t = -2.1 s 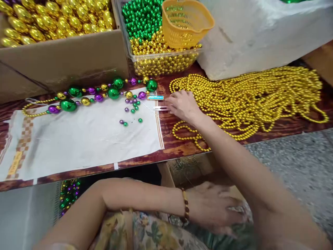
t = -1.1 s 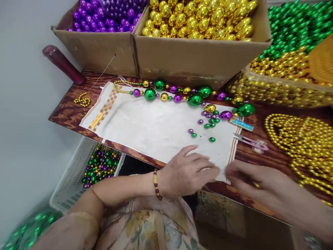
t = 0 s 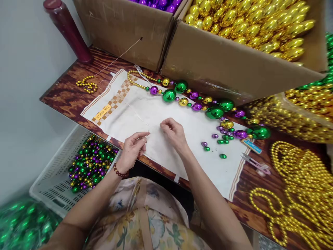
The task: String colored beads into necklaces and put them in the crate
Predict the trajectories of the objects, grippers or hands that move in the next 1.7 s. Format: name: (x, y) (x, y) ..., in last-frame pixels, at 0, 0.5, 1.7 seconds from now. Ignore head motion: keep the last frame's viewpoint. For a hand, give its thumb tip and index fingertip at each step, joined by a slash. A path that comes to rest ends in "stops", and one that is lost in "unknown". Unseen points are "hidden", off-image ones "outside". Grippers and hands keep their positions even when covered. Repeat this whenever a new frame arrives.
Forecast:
left hand: (149, 138)/(150, 135) (171, 151)/(173, 146) (173, 154)/(182, 151)
right hand: (162, 125)/(160, 127) (177, 149)/(177, 153) (181, 151)/(182, 157)

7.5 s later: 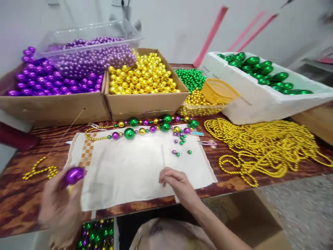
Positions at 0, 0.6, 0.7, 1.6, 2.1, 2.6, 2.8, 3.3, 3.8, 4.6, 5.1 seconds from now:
long beading needle: (163, 161) (217, 151) (221, 153) (188, 168) (182, 170) (180, 166) (178, 158) (182, 156) (176, 161) (169, 166) (171, 165)
small green bead: (178, 154) (178, 154) (178, 154) (170, 149) (167, 152) (176, 161) (184, 169) (186, 170) (183, 174) (177, 177) (177, 174)
large purple bead: hidden (167, 141) (168, 139) (168, 135) (168, 135) (168, 135) (164, 134) (166, 138) (170, 151) (166, 148) (176, 151)
right hand: (164, 176)/(162, 180) (224, 160)/(218, 158) (227, 160)/(220, 158) (203, 182)/(195, 182) (197, 182)/(190, 182) (190, 176)/(184, 178) (188, 175)/(184, 176) (190, 176)/(186, 177) (186, 180)/(183, 180) (182, 182)/(179, 186) (180, 177)/(177, 179)

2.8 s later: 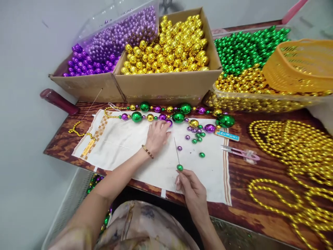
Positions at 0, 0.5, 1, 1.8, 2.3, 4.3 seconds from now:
long beading needle: (177, 153) (183, 153) (172, 155) (163, 158) (164, 158) (185, 164)
small green bead: (180, 167) (183, 170) (175, 171) (168, 172) (167, 168) (194, 184)
large purple bead: (169, 124) (168, 128) (156, 139) (152, 135) (155, 140) (197, 177)
left hand: (170, 133)/(170, 126) (170, 130)/(167, 121) (155, 143)/(155, 133) (149, 133)/(151, 129) (153, 140)/(154, 133) (233, 89)/(237, 90)
right hand: (180, 174)/(177, 174) (182, 176)/(180, 175) (176, 178)/(173, 177) (170, 178)/(167, 180) (168, 172)/(165, 173) (198, 185)/(187, 191)

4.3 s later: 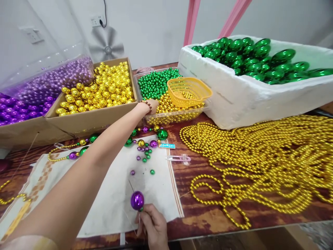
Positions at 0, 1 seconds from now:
long beading needle: (132, 188) (119, 173)
small green bead: (140, 209) (125, 196)
large purple bead: (137, 201) (122, 183)
left hand: (155, 111)/(158, 111) (106, 152)/(106, 152)
right hand: (142, 209)/(138, 220) (126, 205)/(124, 205)

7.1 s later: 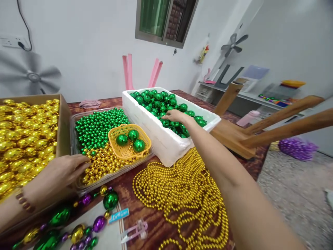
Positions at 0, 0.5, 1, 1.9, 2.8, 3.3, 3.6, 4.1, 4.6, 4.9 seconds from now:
large green bead: hidden hidden (161, 103) (85, 207) (79, 222) outside outside outside hidden hidden
large green bead: hidden hidden (163, 116) hidden hidden (82, 217) stops
right hand: (159, 117)/(163, 117) (163, 122)/(161, 117) (162, 102)/(158, 98) (82, 216)/(88, 194) (75, 228)/(88, 199) outside outside outside outside outside

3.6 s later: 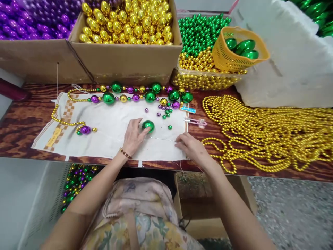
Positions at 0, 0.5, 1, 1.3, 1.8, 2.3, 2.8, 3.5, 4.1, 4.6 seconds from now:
long beading needle: (165, 140) (165, 139) (166, 139) (153, 130) (135, 132) (138, 132) (140, 135) (136, 134) (137, 135) hidden
large green bead: (148, 126) (147, 129) (139, 128) (128, 116) (119, 104) (131, 113) (131, 118) (126, 115) (126, 116) (128, 119)
left hand: (149, 128)/(144, 120) (149, 137)/(146, 122) (142, 136)/(140, 120) (129, 121)/(125, 107) (116, 103)/(115, 94) (129, 115)/(127, 102) (131, 125)/(127, 106) (123, 120)/(122, 103) (124, 121)/(123, 106) (133, 131)/(122, 106)
right hand: (178, 143)/(177, 143) (176, 140)/(175, 141) (180, 141)/(179, 144) (164, 145)/(162, 148) (146, 147)/(144, 150) (146, 144)/(143, 146) (147, 144)/(143, 147) (144, 145)/(139, 146) (144, 146)/(138, 145) (142, 142)/(136, 143)

